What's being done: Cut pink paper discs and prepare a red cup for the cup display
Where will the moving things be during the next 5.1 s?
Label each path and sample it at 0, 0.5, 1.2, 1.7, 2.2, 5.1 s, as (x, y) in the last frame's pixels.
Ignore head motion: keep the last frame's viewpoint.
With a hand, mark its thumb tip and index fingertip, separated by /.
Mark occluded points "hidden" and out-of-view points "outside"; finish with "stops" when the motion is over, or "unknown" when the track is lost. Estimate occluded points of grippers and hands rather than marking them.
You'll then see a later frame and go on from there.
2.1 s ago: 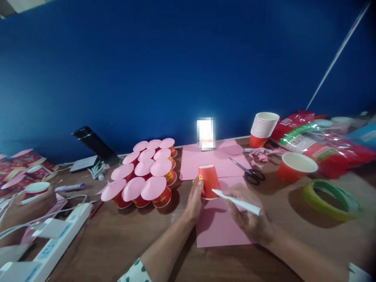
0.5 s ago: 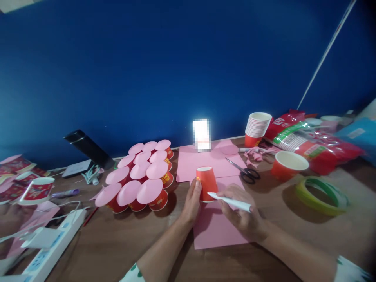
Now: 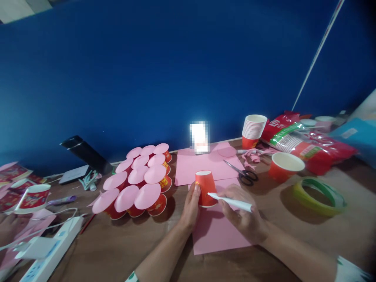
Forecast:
white marker pen: (230, 201) (235, 195) (237, 194) (241, 193) (237, 195) (238, 198)
right hand: (224, 199)/(218, 201) (228, 193)/(222, 196) (228, 191)/(225, 193) (232, 189)/(228, 191) (229, 191)/(226, 193) (229, 195)/(224, 193)

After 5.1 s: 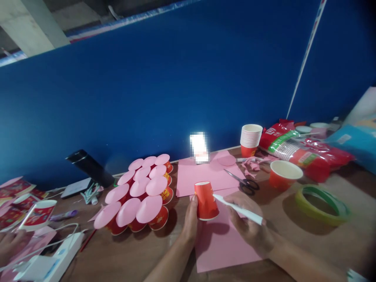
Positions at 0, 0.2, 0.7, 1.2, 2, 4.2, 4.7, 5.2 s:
white marker pen: (239, 209) (233, 217) (230, 215) (230, 214) (230, 214) (231, 212) (234, 209) (237, 206)
right hand: (230, 206)/(224, 204) (226, 214)/(218, 209) (224, 214)/(215, 207) (223, 214)/(214, 207) (224, 212)/(216, 209) (226, 210)/(218, 210) unknown

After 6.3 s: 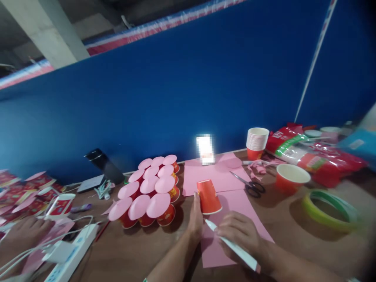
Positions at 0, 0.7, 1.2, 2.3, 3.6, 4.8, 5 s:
red paper cup: (209, 197) (207, 197) (214, 199) (212, 199) (214, 201) stops
white marker pen: (232, 245) (235, 218) (243, 218) (238, 215) (238, 212) (241, 210) (241, 209)
left hand: (198, 190)/(207, 192) (204, 191)/(209, 193) (203, 193)/(206, 195) (202, 193)/(208, 196) (205, 195)/(214, 196) stops
right hand: (222, 236)/(216, 237) (230, 214)/(222, 212) (232, 212)/(224, 209) (230, 210)/(223, 207) (230, 207)/(224, 204) (233, 205)/(227, 203) (233, 205)/(227, 202)

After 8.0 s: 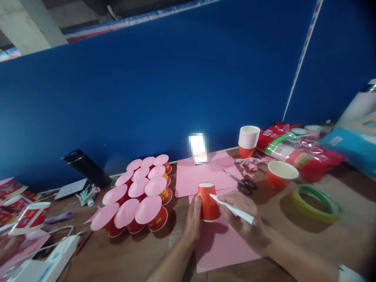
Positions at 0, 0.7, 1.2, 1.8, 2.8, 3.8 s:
white marker pen: (232, 208) (232, 207) (234, 218) (232, 216) (230, 211) (230, 213)
right hand: (225, 206)/(218, 202) (226, 204)/(219, 201) (224, 212)/(218, 211) (224, 210)/(216, 207) (221, 207)/(214, 202) (220, 209)/(213, 204)

